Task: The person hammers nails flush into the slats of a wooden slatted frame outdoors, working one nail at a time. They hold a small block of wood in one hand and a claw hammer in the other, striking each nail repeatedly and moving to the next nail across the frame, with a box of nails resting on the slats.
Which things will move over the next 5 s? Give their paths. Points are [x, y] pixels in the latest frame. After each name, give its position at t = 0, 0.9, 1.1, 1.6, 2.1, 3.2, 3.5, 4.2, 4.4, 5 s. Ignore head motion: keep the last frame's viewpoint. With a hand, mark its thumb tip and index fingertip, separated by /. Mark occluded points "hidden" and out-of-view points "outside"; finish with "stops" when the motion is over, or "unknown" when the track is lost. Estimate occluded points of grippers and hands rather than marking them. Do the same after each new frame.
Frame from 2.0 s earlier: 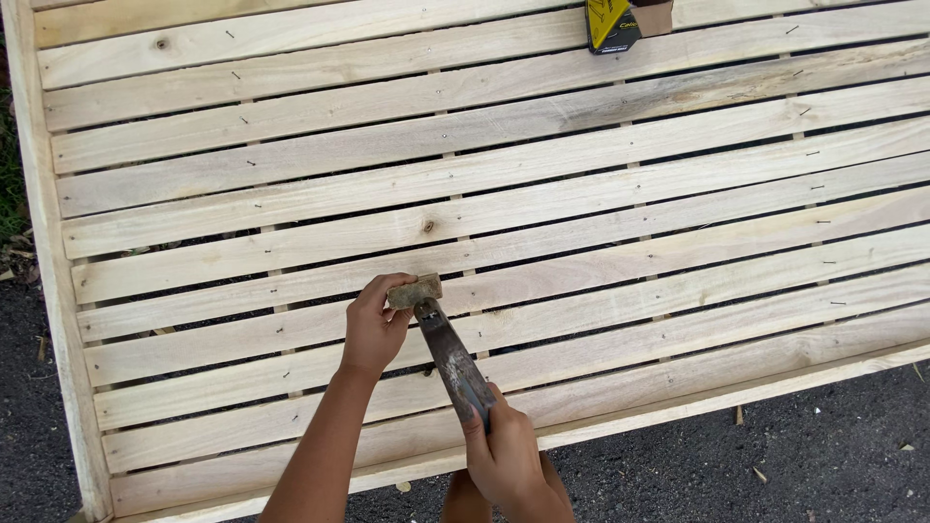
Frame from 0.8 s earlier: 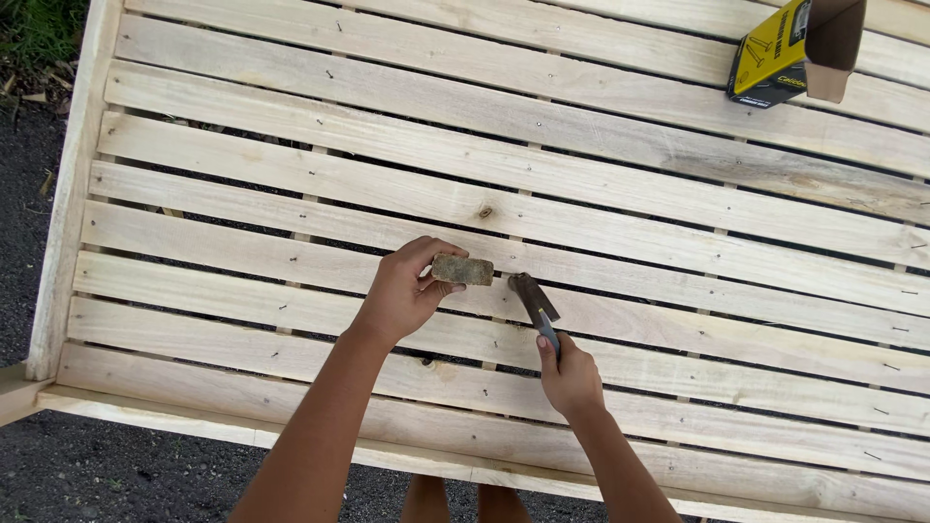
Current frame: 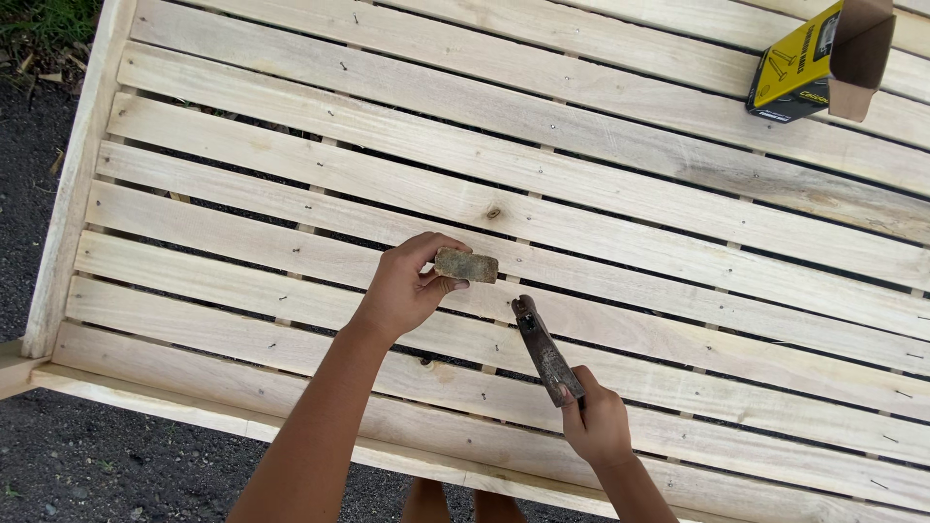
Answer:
claw hammer with yellow and grey handle: [561, 378] [578, 341] [574, 371] [578, 369] [577, 362] [591, 380] [584, 316] [555, 347] [571, 368] [555, 351]
small wooden block: [465, 266] [477, 267] [478, 266] [476, 265] [478, 266] [478, 256] [475, 256] [473, 264] [472, 279] [403, 245]
left hand: [468, 282]/[468, 253] [477, 283]/[476, 254] [477, 284]/[476, 251] [476, 282]/[475, 253] [477, 282]/[477, 251] [478, 278]/[476, 245] [476, 275]/[474, 245] [473, 281]/[471, 253] [475, 291]/[474, 259] [387, 183]/[364, 176]
right hand: [568, 392]/[571, 392] [574, 370]/[603, 352] [567, 377]/[591, 354] [575, 383]/[600, 364] [575, 369]/[595, 350] [563, 368]/[573, 360] [566, 331]/[575, 336] [552, 365]/[565, 381] [551, 359]/[565, 364] [548, 354]/[563, 363]

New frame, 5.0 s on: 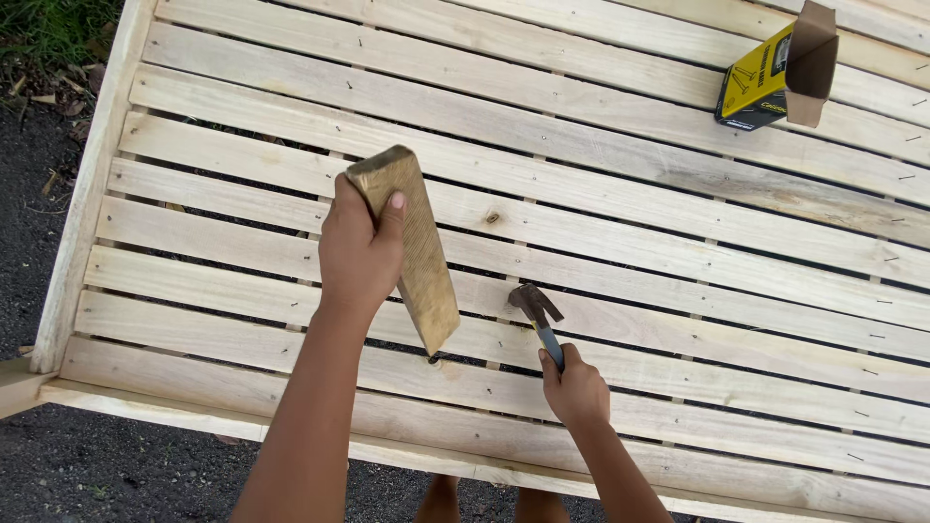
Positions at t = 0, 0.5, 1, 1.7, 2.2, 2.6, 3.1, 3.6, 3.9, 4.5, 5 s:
claw hammer with yellow and grey handle: [552, 349] [593, 265] [593, 265] [593, 265] [593, 265] [593, 265] [605, 304] [590, 432] [559, 471] [483, 479] [472, 486]
small wooden block: [414, 250] [453, 406] [484, 450] [498, 441] [500, 441] [462, 436] [417, 364] [474, 313] [458, 327] [452, 347] [440, 344]
left hand: [400, 193]/[377, 188] [401, 338]/[383, 331] [411, 403]/[400, 396] [422, 398]/[402, 392] [423, 393]/[405, 388] [433, 403]/[407, 405] [452, 354]/[401, 353] [511, 329]/[481, 305] [504, 341]/[473, 315] [478, 364]/[451, 339] [471, 361]/[442, 337]
right hand: [545, 352]/[560, 361] [534, 307]/[525, 285] [507, 308]/[502, 300] [503, 315]/[501, 301] [514, 319]/[500, 300] [590, 289]/[614, 262] [585, 319]/[591, 322] [545, 440]/[556, 445] [509, 483]/[520, 490] [473, 495]/[470, 507] [459, 505]/[460, 506]

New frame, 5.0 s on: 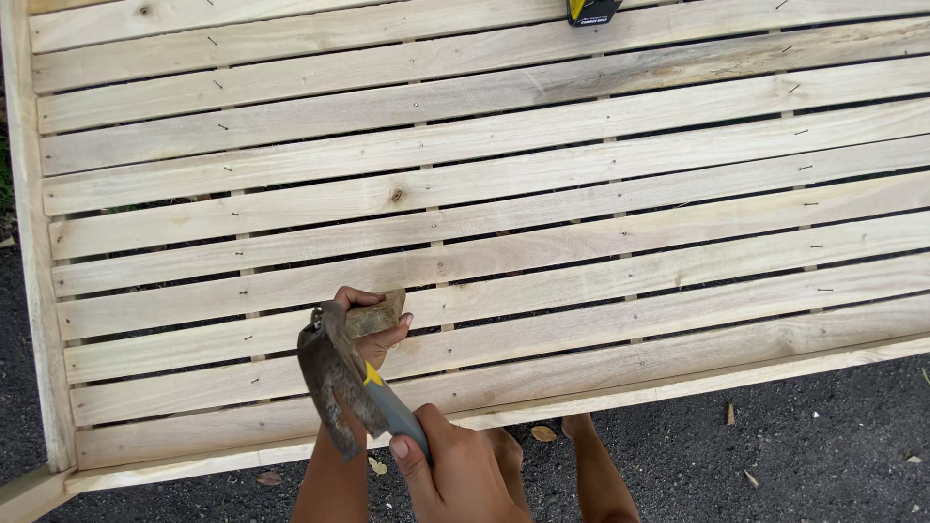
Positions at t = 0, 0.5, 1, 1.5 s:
claw hammer with yellow and grey handle: [394, 414] [392, 448] [406, 414] [412, 398]
right hand: [400, 437]/[418, 442] [400, 450]/[414, 443] [409, 433]/[427, 437] [415, 417]/[436, 430]

